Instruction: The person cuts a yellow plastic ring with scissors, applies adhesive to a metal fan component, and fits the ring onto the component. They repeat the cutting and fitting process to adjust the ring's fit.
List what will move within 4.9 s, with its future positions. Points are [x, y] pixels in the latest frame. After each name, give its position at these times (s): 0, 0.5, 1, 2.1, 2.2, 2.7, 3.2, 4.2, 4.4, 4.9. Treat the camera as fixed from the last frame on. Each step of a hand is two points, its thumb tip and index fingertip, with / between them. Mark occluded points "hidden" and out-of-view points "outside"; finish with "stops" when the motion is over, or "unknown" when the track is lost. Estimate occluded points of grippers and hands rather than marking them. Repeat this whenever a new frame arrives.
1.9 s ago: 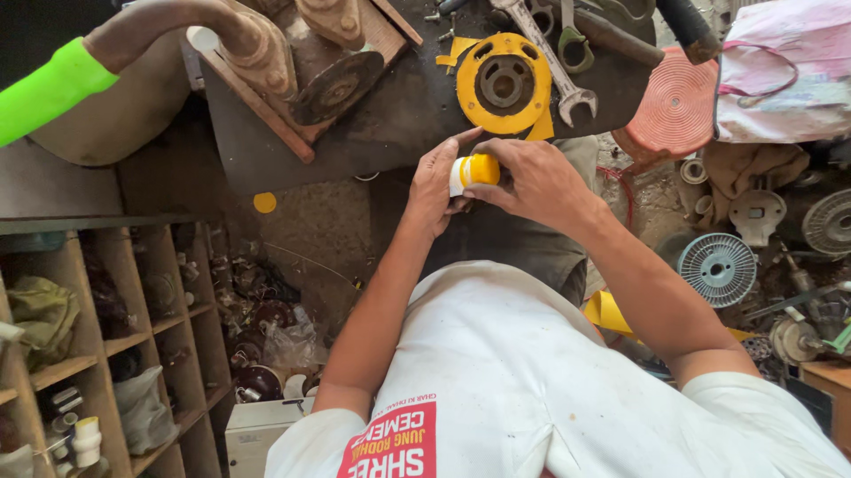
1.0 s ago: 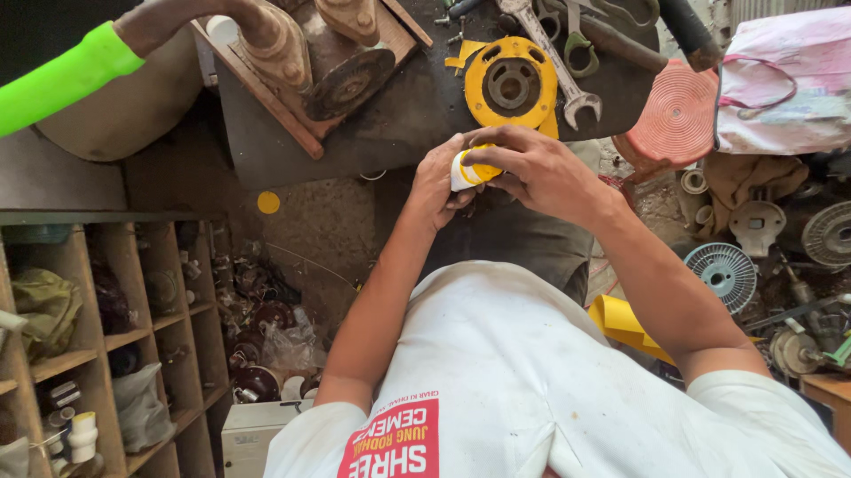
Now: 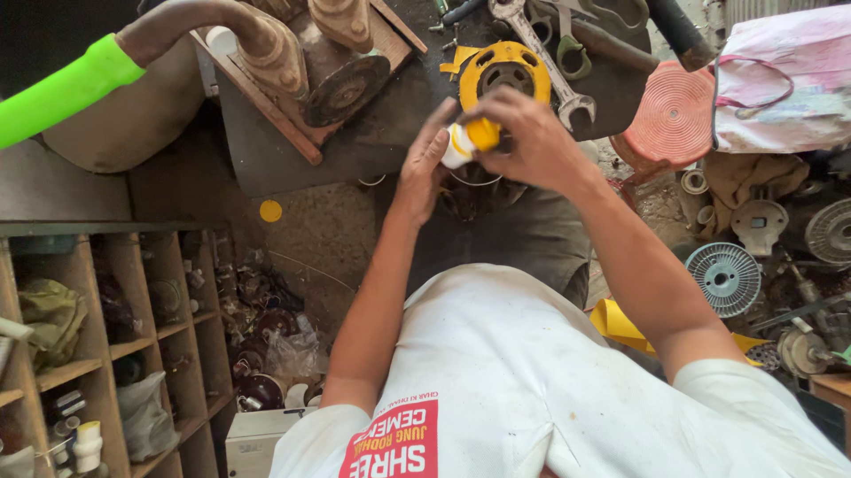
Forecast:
small white adhesive bottle: [456, 146] [424, 97] [429, 95] stops
yellow bottle cap with applicator: [483, 133] [438, 80] [451, 63] [456, 57] [460, 54] [536, 21] [532, 37] [521, 42] [524, 45] [504, 67]
yellow slotted plastic rings: [505, 77] [505, 77] [505, 77] [507, 116] [507, 117] [511, 106] [508, 120] [459, 191] [454, 191] [451, 193]
left hand: [447, 135]/[448, 102] [449, 108]/[394, 59] [445, 110]/[393, 63] [489, 150]/[504, 111] [485, 147]/[507, 108] [492, 146]/[517, 113] [484, 169]/[509, 135] [443, 232]/[450, 202] [435, 228]/[439, 204] [433, 223]/[436, 202]
right hand: [482, 155]/[464, 120] [439, 102]/[425, 66] [449, 87]/[434, 51] [454, 53]/[449, 39] [462, 47]/[455, 35] [541, 19]/[542, 0] [524, 47]/[536, 20] [509, 60]/[527, 27] [502, 67]/[520, 30] [492, 80]/[504, 41]

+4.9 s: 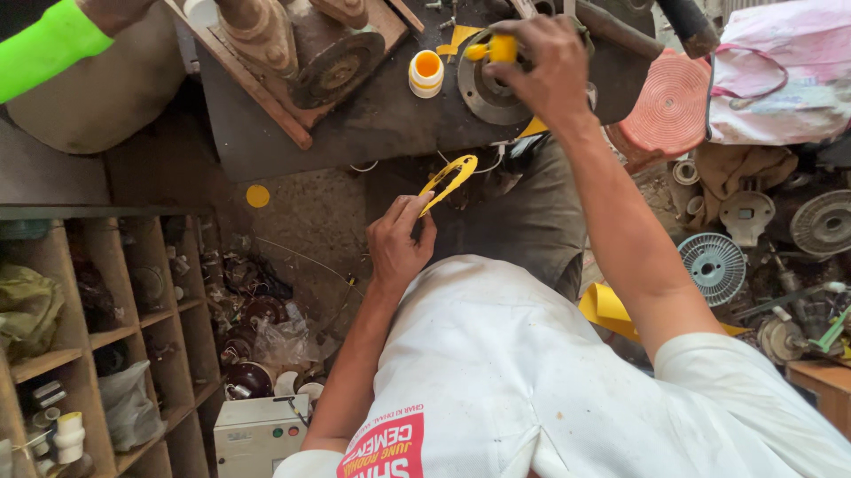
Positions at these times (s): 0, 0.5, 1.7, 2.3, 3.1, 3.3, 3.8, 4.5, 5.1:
yellow bottle cap with applicator: [501, 49] [539, 33] [567, 73] [569, 76] [561, 110] [563, 114] [530, 140] [531, 133] [518, 136]
yellow slotted plastic rings: [447, 183] [443, 181] [432, 185] [432, 187] [432, 187] [435, 185] [439, 185] [448, 184] [422, 188]
left hand: [425, 211]/[429, 190] [423, 206]/[427, 187] [417, 208]/[419, 190] [418, 207]/[420, 191] [416, 205]/[417, 190] [418, 204]/[420, 190] [422, 206]/[423, 194] [438, 208]/[449, 200] [449, 179]/[460, 179]
right hand: [489, 63]/[503, 21] [529, 51]/[551, 12] [555, 84]/[570, 48] [556, 93]/[569, 56] [557, 121]/[563, 102] [557, 128]/[559, 108] [540, 147]/[541, 129] [530, 132]/[541, 115] [507, 149]/[517, 126]

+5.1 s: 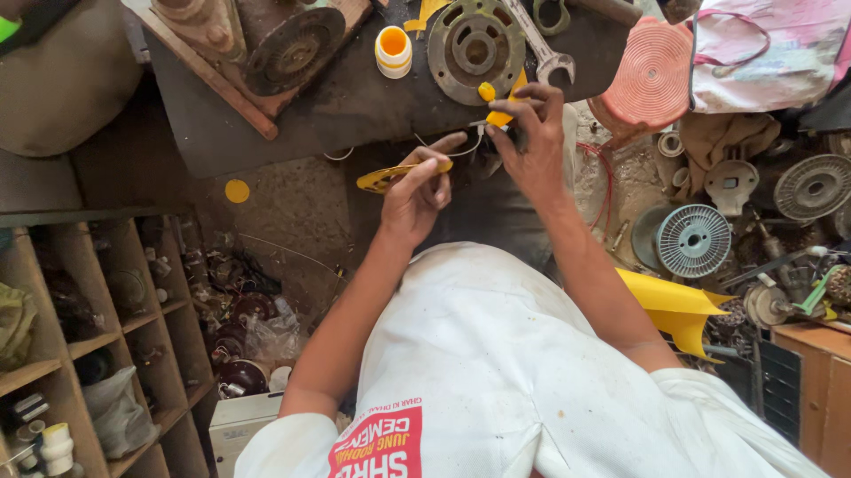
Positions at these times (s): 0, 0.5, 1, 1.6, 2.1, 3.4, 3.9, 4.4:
small white adhesive bottle: [394, 52] [394, 52] [394, 52] [394, 52] [394, 52] [394, 52] [403, 51] [424, 45]
yellow bottle cap with applicator: [500, 113] [510, 108] [493, 126] [489, 118] [505, 125] [435, 22] [423, 33] [458, 34]
yellow slotted plastic rings: [402, 174] [411, 158] [413, 157] [411, 155] [411, 151] [417, 152] [387, 145] [367, 131]
left hand: [430, 163]/[441, 162] [440, 134]/[459, 118] [444, 135]/[464, 131] [439, 134]/[458, 138] [441, 133]/[461, 133] [442, 131]/[461, 146] [409, 119]/[428, 132] [397, 92]/[407, 75]
right hand: [489, 128]/[498, 103] [504, 124]/[514, 106] [501, 135]/[506, 118] [498, 132]/[497, 112] [503, 136]/[504, 113] [446, 51]/[432, 3] [439, 52]/[407, 16] [470, 55]/[448, 14]

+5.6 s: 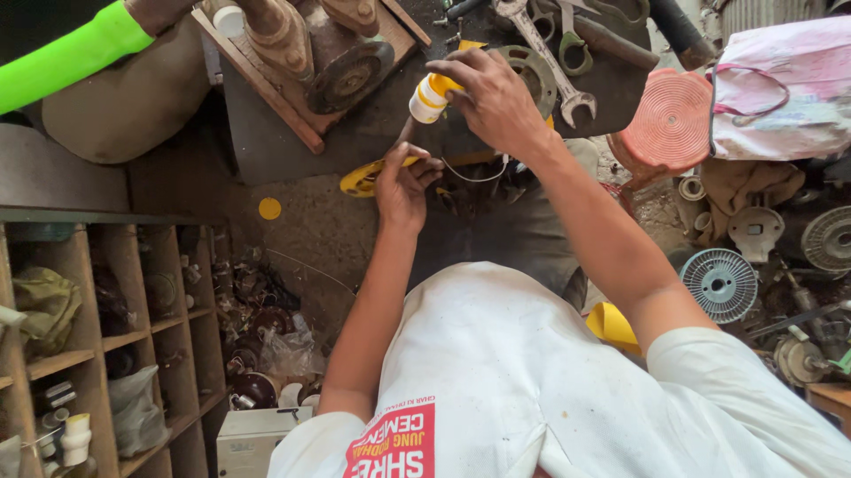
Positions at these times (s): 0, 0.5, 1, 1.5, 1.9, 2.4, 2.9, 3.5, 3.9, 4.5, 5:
yellow bottle cap with applicator: [445, 84] [441, 76] [456, 67] [511, 72] [497, 93] [513, 98] [517, 122] [507, 94] [527, 114] [520, 79] [497, 68]
yellow slotted plastic rings: [380, 174] [388, 173] [400, 182] [401, 178] [400, 180] [405, 188] [420, 194] [430, 183] stops
left hand: [400, 147]/[416, 150] [407, 148]/[421, 146] [427, 158]/[440, 161] [429, 152]/[444, 162] [426, 155]/[441, 162] [436, 167]/[450, 176] [453, 177]/[471, 173] [451, 164]/[478, 171] stops
right hand: [451, 95]/[431, 64] [453, 85]/[427, 57] [459, 70]/[448, 46] [516, 73]/[511, 49] [502, 95]/[498, 70] [514, 110]/[509, 83] [524, 132]/[519, 101] [514, 111]/[512, 81] [533, 128]/[527, 102] [525, 92]/[523, 64] [504, 85]/[503, 56]

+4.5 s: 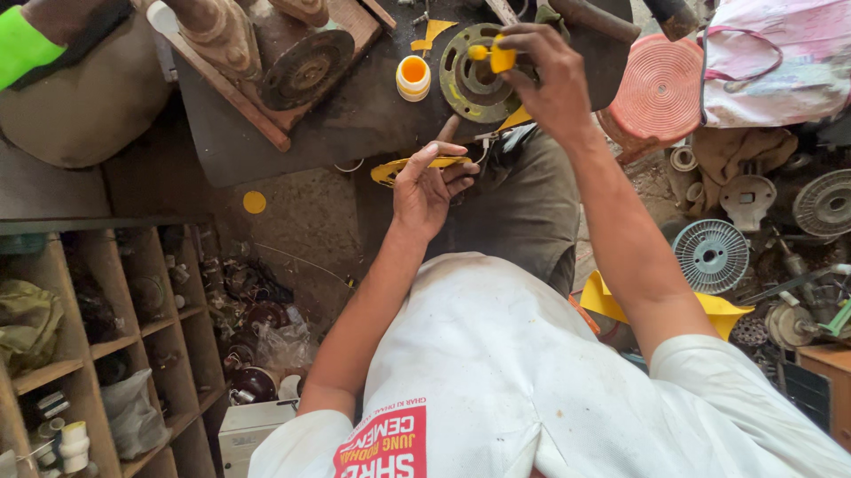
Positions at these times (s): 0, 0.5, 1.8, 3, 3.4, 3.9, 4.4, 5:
yellow bottle cap with applicator: [501, 54] [476, 43] [553, 49] [540, 95] [527, 84] [527, 82] [518, 110] [457, 62]
left hand: [430, 149]/[460, 153] [429, 150]/[460, 155] [427, 151]/[455, 151] [416, 149]/[445, 149] [410, 145]/[439, 143] [407, 144]/[437, 142] [404, 153]/[432, 153] [408, 155]/[436, 155]
right hand: [508, 67]/[504, 37] [485, 61]/[482, 30] [551, 67]/[555, 35] [534, 107]/[543, 103] [532, 104]/[530, 98] [532, 107]/[529, 99] [530, 130]/[528, 122] [462, 83]/[459, 48]

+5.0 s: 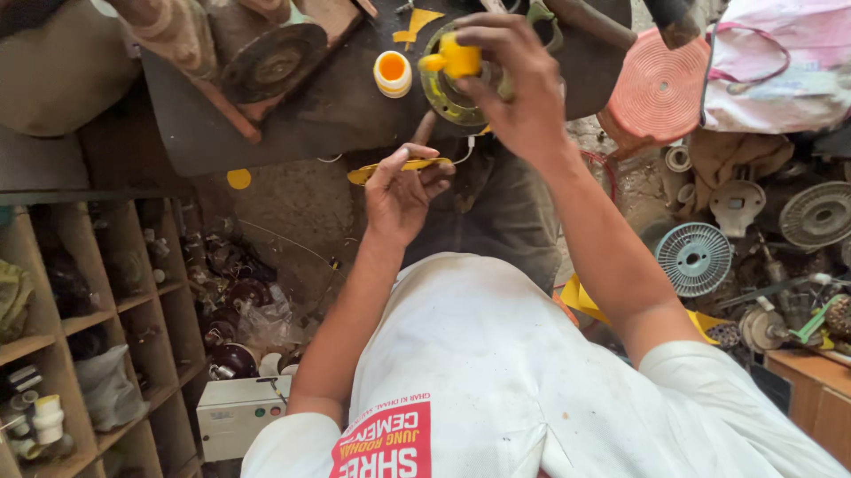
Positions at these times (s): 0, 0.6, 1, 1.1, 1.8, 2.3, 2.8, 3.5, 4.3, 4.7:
small white adhesive bottle: [392, 74] [392, 74] [388, 84] [383, 79] [390, 102] [417, 112] [431, 125] [443, 152] [467, 150] [477, 155]
yellow bottle cap with applicator: [459, 56] [393, 74] [399, 69] [401, 61] [424, 75] [445, 82] [469, 100] [480, 125] [504, 114] [513, 126]
yellow slotted plastic rings: [396, 169] [399, 167] [360, 162] [352, 156] [353, 144] [361, 145] [372, 150] [415, 140] [407, 133] [402, 141]
left hand: [399, 151]/[430, 153] [404, 152]/[431, 152] [381, 141]/[401, 129] [377, 135]/[392, 111] [392, 110]/[404, 89] [411, 114]/[431, 96] [440, 134]/[444, 99] [424, 120]/[457, 132] [473, 145]/[489, 120] [494, 167]/[478, 109]
right hand: [463, 79]/[462, 41] [407, 89]/[374, 56] [412, 88]/[379, 51] [410, 85]/[380, 44] [436, 110]/[404, 59] [454, 113]/[435, 59] [452, 107]/[483, 80] [493, 152]/[467, 124] [503, 141]/[505, 97] [493, 105]/[520, 118]

